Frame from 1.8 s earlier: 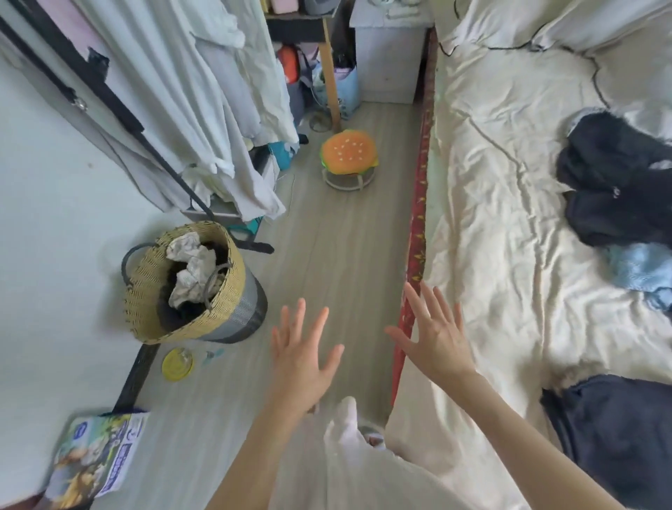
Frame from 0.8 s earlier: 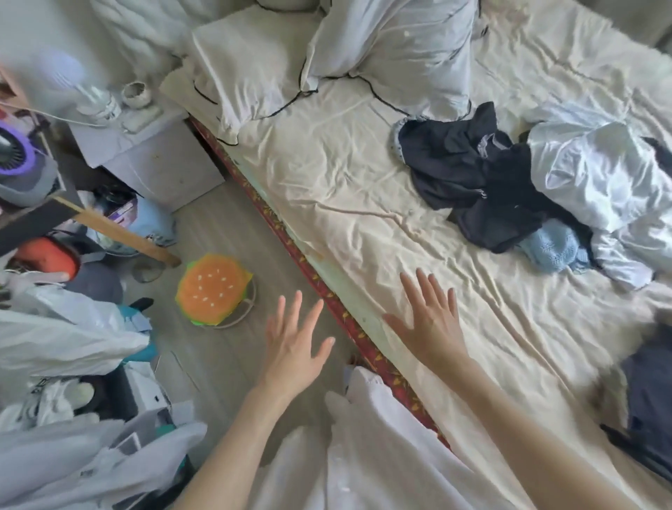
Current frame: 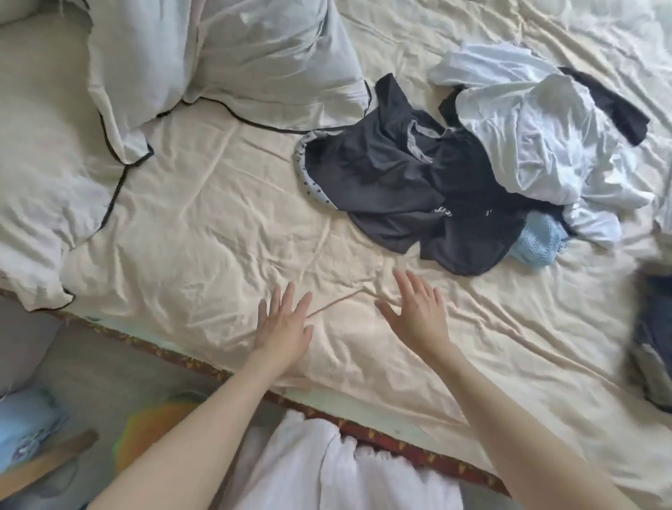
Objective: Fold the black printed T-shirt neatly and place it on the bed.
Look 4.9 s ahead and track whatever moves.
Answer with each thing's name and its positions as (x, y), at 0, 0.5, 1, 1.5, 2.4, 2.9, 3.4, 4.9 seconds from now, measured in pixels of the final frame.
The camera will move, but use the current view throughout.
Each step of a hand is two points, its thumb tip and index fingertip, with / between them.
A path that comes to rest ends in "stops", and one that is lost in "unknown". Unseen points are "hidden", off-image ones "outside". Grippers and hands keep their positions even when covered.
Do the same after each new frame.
black printed T-shirt with grey star-patterned trim: (373, 160) (373, 160) (380, 168) (368, 231) (357, 265) (353, 283) (315, 269) (184, 272)
left hand: (310, 320)/(307, 286) (303, 286)/(306, 240) (307, 265)/(306, 228) (318, 310)/(330, 313) (356, 274)/(360, 273) (345, 206)/(362, 175) (271, 78)/(211, 42) unknown
right hand: (378, 298)/(396, 267) (373, 214)/(378, 186) (375, 230)/(372, 220) (359, 312)/(350, 303) (392, 265)/(386, 267) (395, 211)/(385, 203) outside unknown

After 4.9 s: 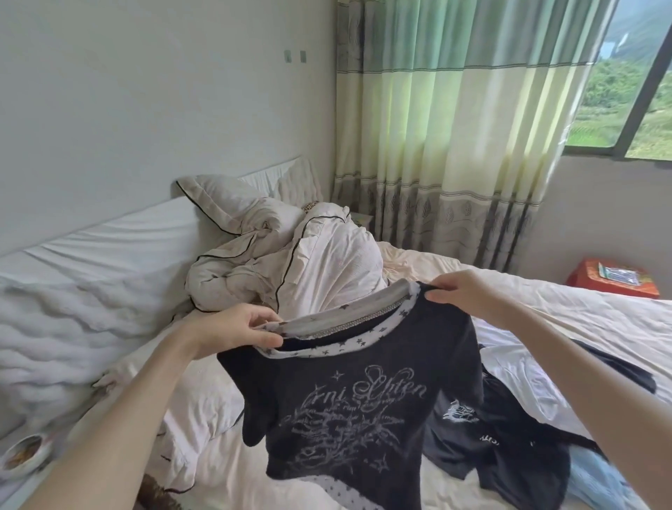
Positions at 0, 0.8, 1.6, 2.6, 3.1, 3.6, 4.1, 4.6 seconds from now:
black printed T-shirt with grey star-patterned trim: (352, 405) (337, 390) outside (333, 484) (338, 471) (340, 467) (339, 461) (335, 458)
left hand: (288, 342)/(288, 338) (261, 331)/(267, 323) (237, 505)/outside (257, 396)/(258, 390) (280, 380)/(280, 376) (284, 385)/(277, 385) (270, 403)/(262, 408) (254, 413)/(251, 411)
right hand: (426, 295)/(425, 299) (445, 298)/(437, 296) (512, 492)/(498, 499) (384, 359)/(382, 361) (370, 368)/(370, 367) (362, 370)/(365, 370) (298, 436)/(302, 419) (273, 445)/(268, 430)

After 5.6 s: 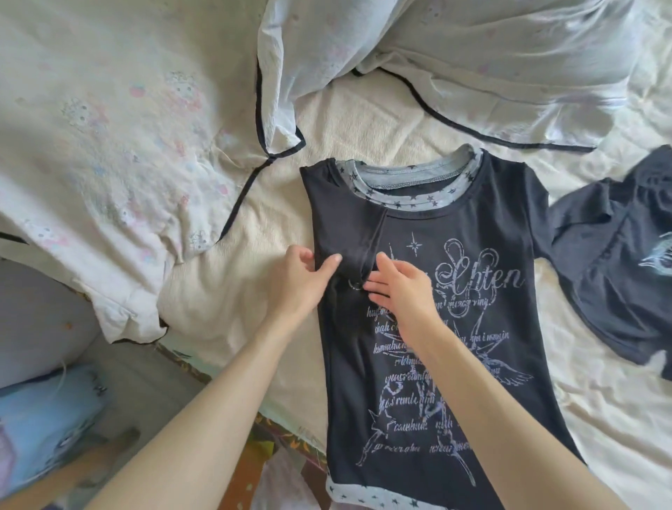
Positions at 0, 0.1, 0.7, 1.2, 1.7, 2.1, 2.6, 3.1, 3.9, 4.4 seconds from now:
black printed T-shirt with grey star-patterned trim: (433, 339) (433, 338) (433, 334) (433, 340) (438, 343) (436, 338) (451, 337) (443, 340) (442, 341) (448, 339)
left hand: (335, 254)/(313, 257) (341, 260)/(316, 262) (340, 267)/(320, 281) (338, 307)/(322, 307) (385, 308)/(371, 265) (437, 317)/(437, 256) (433, 315)/(433, 253) (415, 251)/(419, 240) (425, 244)/(438, 244) (503, 177)/(504, 187)
right hand: (379, 254)/(372, 262) (371, 254)/(368, 261) (353, 258)/(362, 267) (379, 321)/(380, 296) (486, 323)/(491, 291) (543, 244)/(534, 259) (586, 230)/(597, 232) (484, 282)/(467, 273) (507, 299)/(504, 290) (504, 267)/(504, 272)

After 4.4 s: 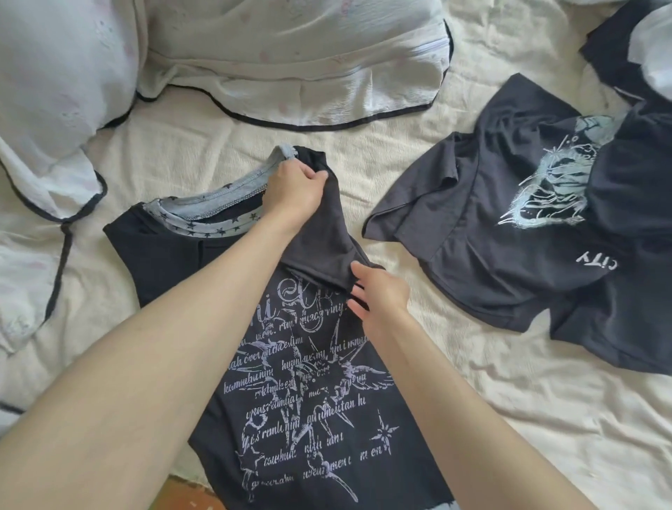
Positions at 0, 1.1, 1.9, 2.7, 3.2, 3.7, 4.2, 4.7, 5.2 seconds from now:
black printed T-shirt with grey star-patterned trim: (299, 360) (293, 358) (292, 354) (291, 372) (286, 399) outside outside (277, 421) (286, 356)
left hand: (324, 169)/(317, 183) (306, 209)/(287, 205) (271, 411)/(271, 380) (230, 483)/(217, 467) outside outside outside (83, 475)/(72, 486) (132, 379)/(136, 353)
right hand: (350, 266)/(351, 271) (347, 279)/(356, 282) (374, 405)/(372, 368) (444, 465)/(456, 426) (477, 501)/(482, 506) outside outside (459, 358)/(461, 357) (405, 276)/(397, 257)

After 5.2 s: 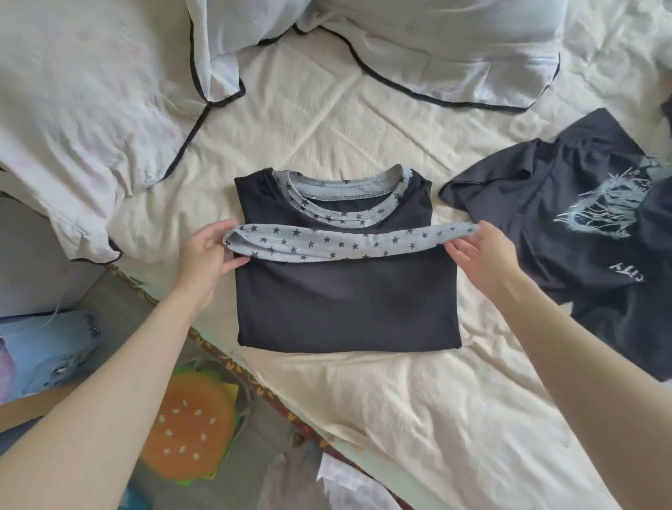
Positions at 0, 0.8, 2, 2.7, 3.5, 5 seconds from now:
black printed T-shirt with grey star-patterned trim: (346, 271) (344, 258) (344, 330) (374, 352) (407, 332) (370, 350)
left hand: (225, 244)/(235, 224) (229, 176)/(227, 185) (237, 393)/(241, 394) (295, 362)/(285, 370) (384, 414)/(392, 406) (278, 340)/(277, 336)
right hand: (467, 235)/(462, 221) (461, 171)/(467, 186) (461, 401)/(461, 401) (398, 400)/(388, 381) (461, 376)/(457, 376) (455, 337)/(458, 338)

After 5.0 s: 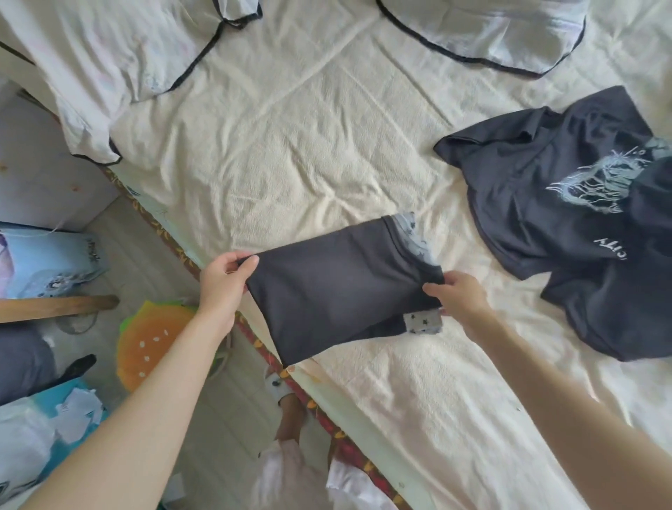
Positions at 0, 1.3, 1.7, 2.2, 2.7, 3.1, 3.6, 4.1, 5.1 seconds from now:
black printed T-shirt with grey star-patterned trim: (341, 286) (342, 289) (369, 368) outside outside outside outside outside outside
left hand: (253, 257)/(253, 253) (271, 304)/(269, 296) (267, 342)/(268, 318) outside outside outside outside outside outside
right hand: (427, 286)/(430, 290) (411, 259)/(410, 271) (487, 374)/(480, 366) outside unknown

